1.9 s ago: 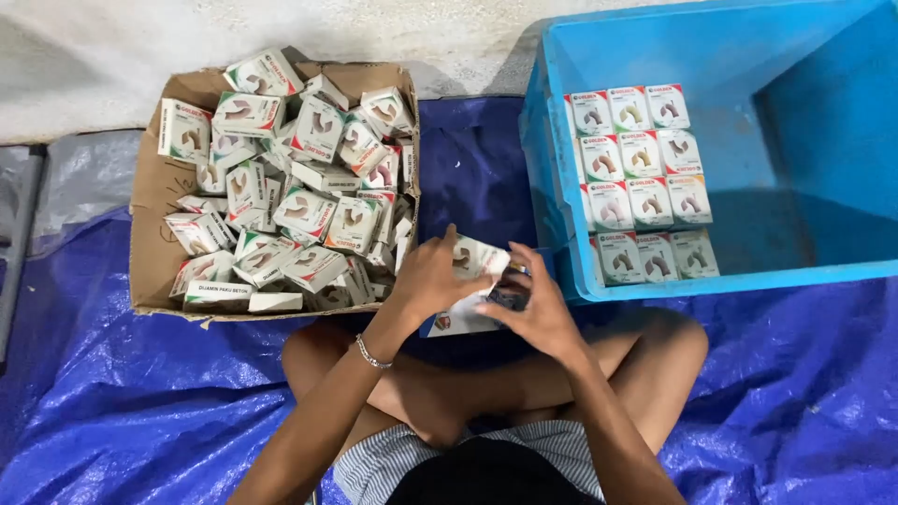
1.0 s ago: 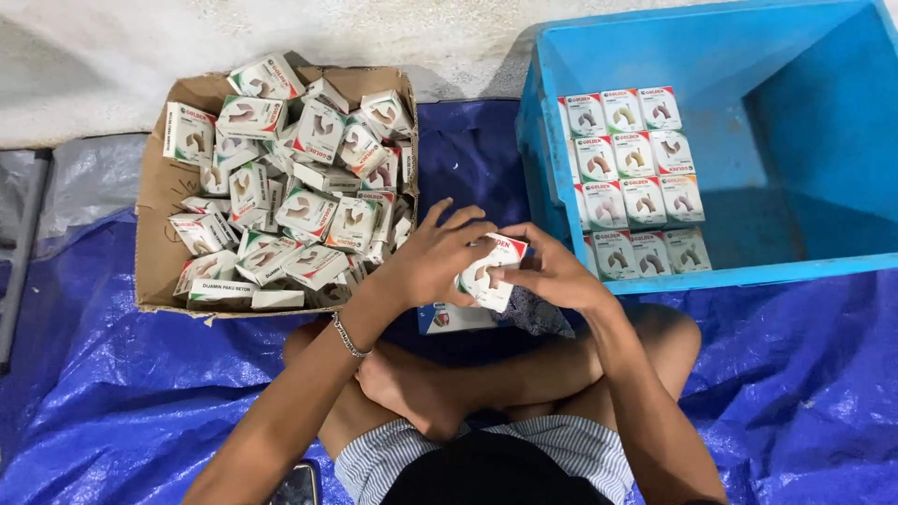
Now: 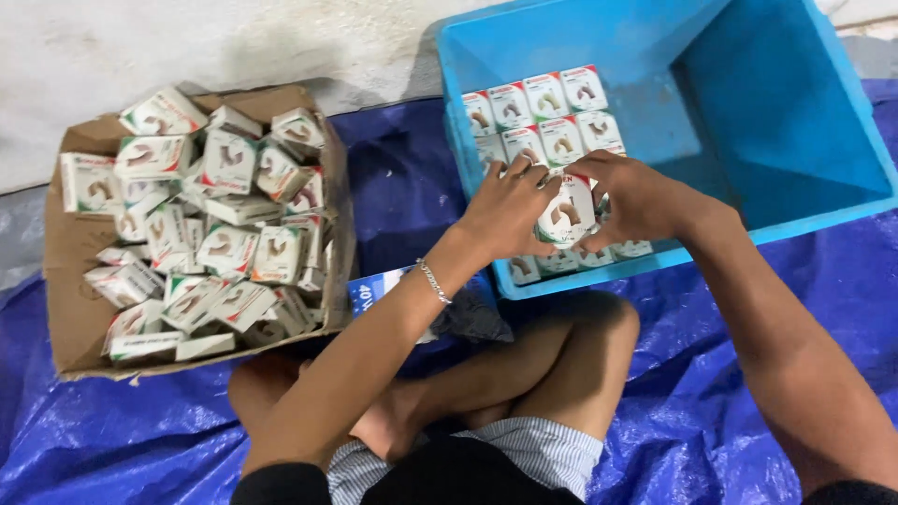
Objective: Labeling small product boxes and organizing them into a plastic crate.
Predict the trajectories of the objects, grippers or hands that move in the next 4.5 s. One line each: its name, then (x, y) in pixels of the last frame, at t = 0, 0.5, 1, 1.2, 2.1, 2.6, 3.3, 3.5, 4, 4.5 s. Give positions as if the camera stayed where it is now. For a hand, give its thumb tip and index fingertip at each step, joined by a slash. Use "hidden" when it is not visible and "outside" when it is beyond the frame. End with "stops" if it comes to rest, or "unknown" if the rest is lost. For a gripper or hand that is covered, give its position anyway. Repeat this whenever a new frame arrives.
small white Golden product box: (567, 213) (593, 224) (601, 232) (597, 242) (598, 236) (574, 249) stops
small white Golden product box: hidden hidden hidden hidden hidden hidden hidden hidden (260, 303) (266, 281)
left hand: (550, 247)/(557, 183) (568, 247)/(567, 227) (582, 234)/(579, 232) (577, 238)/(573, 238) (567, 250)/(567, 238) (546, 243)/(545, 253) (394, 268)/(384, 263) (316, 277)/(306, 269) (239, 308)/(243, 309) (271, 289)/(264, 270)
right hand: (585, 250)/(560, 175) (605, 249)/(584, 207) (621, 238)/(598, 210) (605, 234)/(585, 214) (604, 218)/(616, 227) (558, 239)/(574, 245) (361, 274)/(366, 276) (294, 287)/(288, 276) (263, 324)/(243, 301) (278, 290)/(280, 274)

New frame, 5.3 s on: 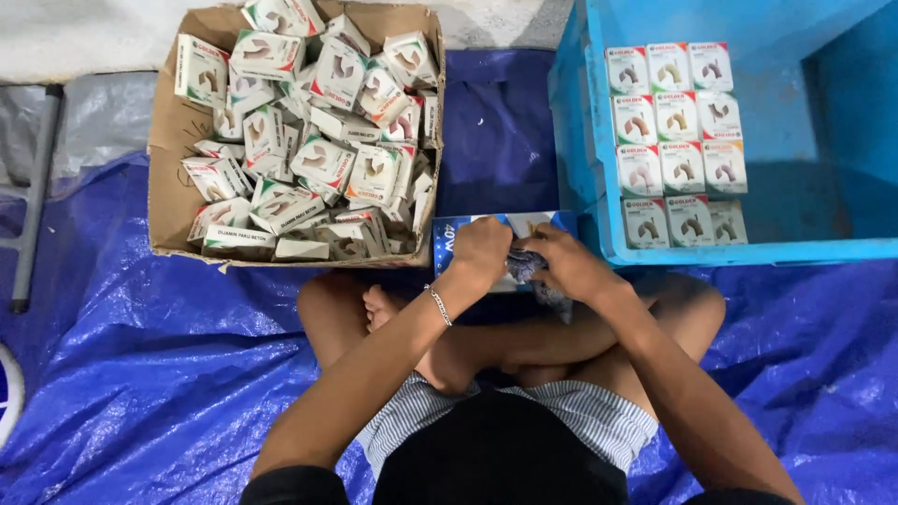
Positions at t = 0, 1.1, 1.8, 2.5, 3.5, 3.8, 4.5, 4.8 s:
dark blue patterned cloth: (537, 275) (500, 236) (494, 249) (505, 284) (485, 273) (506, 273) (499, 266) (498, 282)
left hand: (501, 266)/(494, 247) (476, 287)/(470, 224) (487, 289)/(470, 223) (480, 285)/(471, 224) (470, 285)/(468, 232) (474, 292)/(473, 230) stops
right hand: (526, 275)/(518, 247) (487, 253)/(488, 217) (498, 263)/(486, 239) (503, 286)/(498, 268) (492, 277)/(475, 241) (514, 284)/(503, 254) (506, 261)/(499, 234) (497, 298)/(490, 269)

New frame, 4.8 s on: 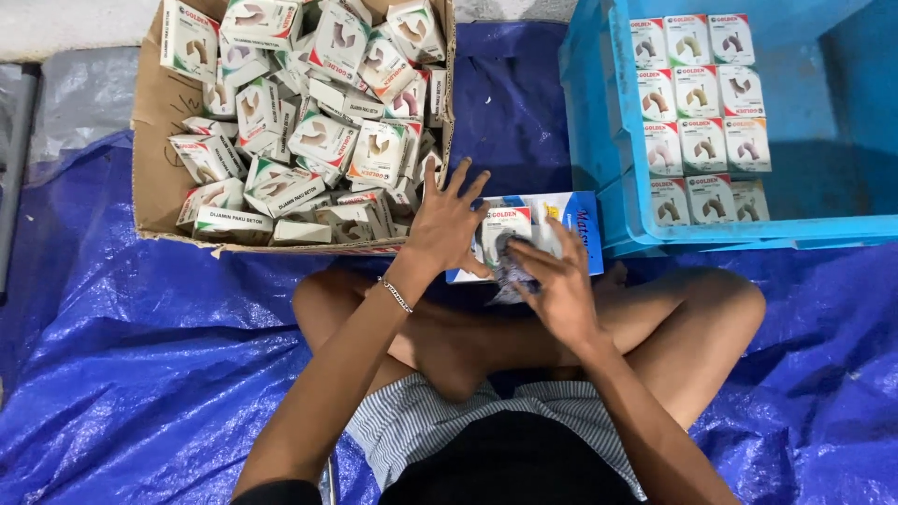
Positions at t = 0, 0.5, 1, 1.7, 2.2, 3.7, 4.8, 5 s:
dark blue patterned cloth: (515, 267) (498, 265) (525, 234) (521, 225) (528, 251) (536, 257) (528, 227) (534, 273)
right hand: (515, 284)/(508, 252) (493, 275)/(490, 255) (531, 214)/(538, 225) (535, 196)/(543, 186) (528, 247)/(546, 233) (522, 250)/(545, 254) (518, 216)/(539, 223) (528, 273)/(545, 269)

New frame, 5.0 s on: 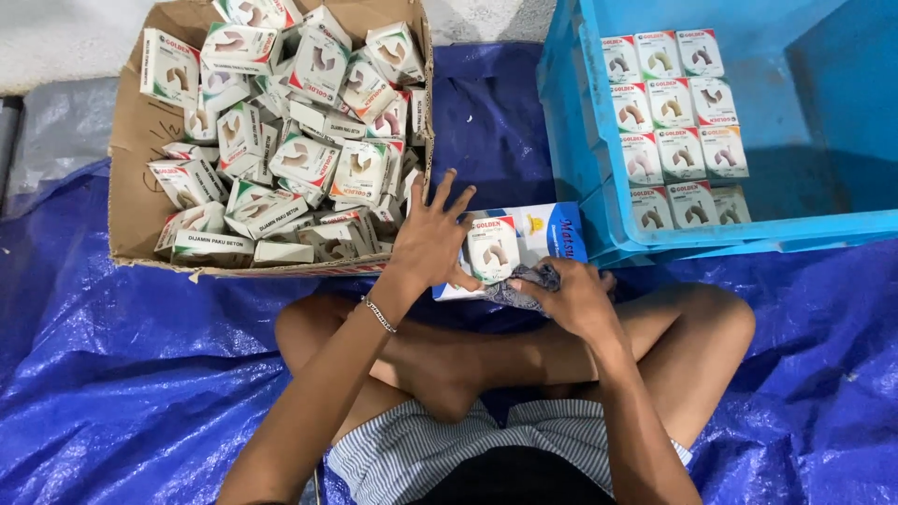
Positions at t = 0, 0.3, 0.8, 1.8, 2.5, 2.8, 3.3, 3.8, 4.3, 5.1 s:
dark blue patterned cloth: (523, 285) (513, 230) (523, 272) (509, 220) (513, 227) (538, 234) (547, 231) (520, 242) (524, 253) (518, 234)
left hand: (481, 288)/(469, 222) (480, 288)/(469, 221) (481, 290)/(469, 223) (482, 287)/(469, 223) (487, 288)/(469, 222) (497, 279)/(457, 237) (502, 276)/(476, 213) (493, 287)/(473, 233) stops
right hand: (517, 286)/(534, 281) (500, 223)/(524, 216) (515, 266)/(535, 259) (507, 212)/(525, 213) (505, 217)/(524, 218) (528, 226)/(548, 220) (543, 218)/(562, 207) (508, 230)/(535, 245) (507, 259)/(531, 251) (504, 231)/(546, 208)

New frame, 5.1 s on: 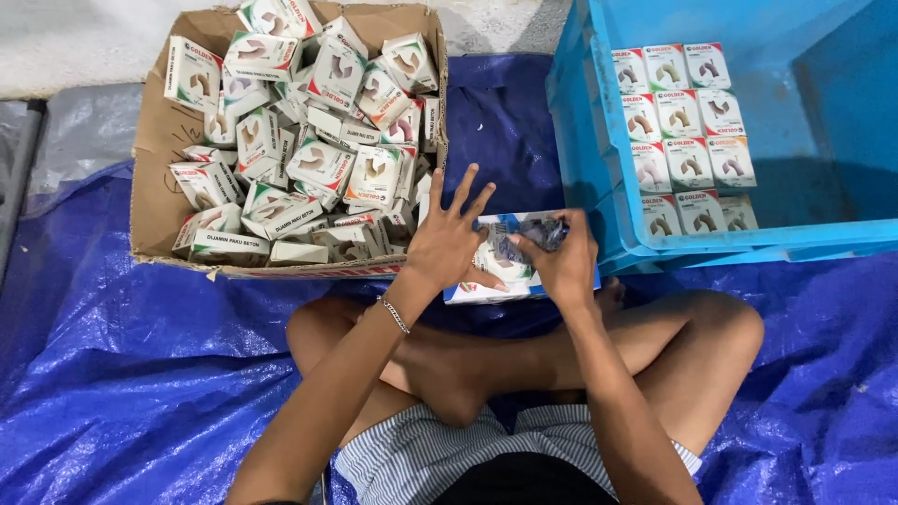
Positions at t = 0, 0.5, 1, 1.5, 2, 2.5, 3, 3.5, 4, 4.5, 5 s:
dark blue patterned cloth: (528, 240) (534, 255) (540, 279) (552, 241) (536, 235) (533, 226) (541, 268) (535, 273) (532, 232) (532, 235) (546, 280)
left hand: (506, 291)/(481, 235) (506, 291)/(482, 237) (498, 282)/(477, 236) (532, 273)/(498, 224) (521, 290)/(495, 217) (516, 293)/(495, 222) (512, 291)/(496, 220) (516, 293)/(496, 221) (517, 291)/(496, 220) (516, 292)/(498, 219) (509, 281)/(493, 222)
right hand: (514, 236)/(556, 215) (526, 256)/(545, 240) (528, 273)/(546, 270) (549, 234)/(567, 223) (528, 235)/(545, 233) (531, 216)/(544, 234) (529, 263)/(548, 275) (532, 267)/(553, 282) (527, 225)/(543, 238) (528, 233)/(544, 214) (539, 280)/(556, 266)

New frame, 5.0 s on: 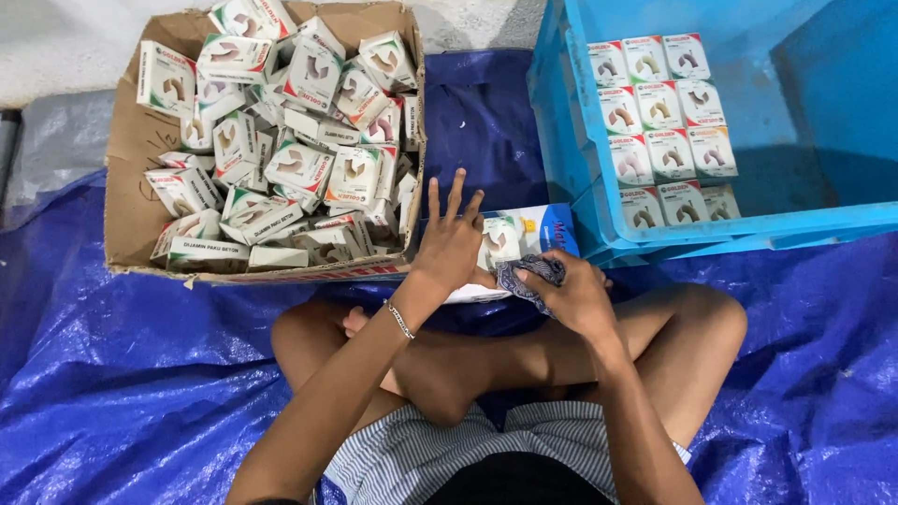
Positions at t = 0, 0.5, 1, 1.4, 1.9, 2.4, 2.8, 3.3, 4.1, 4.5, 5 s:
dark blue patterned cloth: (529, 276) (543, 248) (526, 270) (523, 233) (536, 283) (534, 246) (528, 218) (522, 257) (524, 282) (508, 224) (531, 282)
left hand: (494, 278)/(476, 220) (488, 278)/(489, 221) (503, 283)/(470, 228) (501, 285)/(471, 227) (502, 282)/(471, 228) (500, 275)/(469, 224) (503, 278)/(468, 226) (489, 278)/(456, 224) stops
right hand: (522, 276)/(539, 262) (541, 239)/(548, 223) (512, 259)/(515, 257) (506, 225)/(511, 217) (517, 266)/(517, 262) (523, 223)/(527, 216) (533, 196)/(534, 184) (520, 249)/(511, 230) (525, 272)/(516, 251) (513, 228)/(503, 211) (525, 280)/(511, 261)

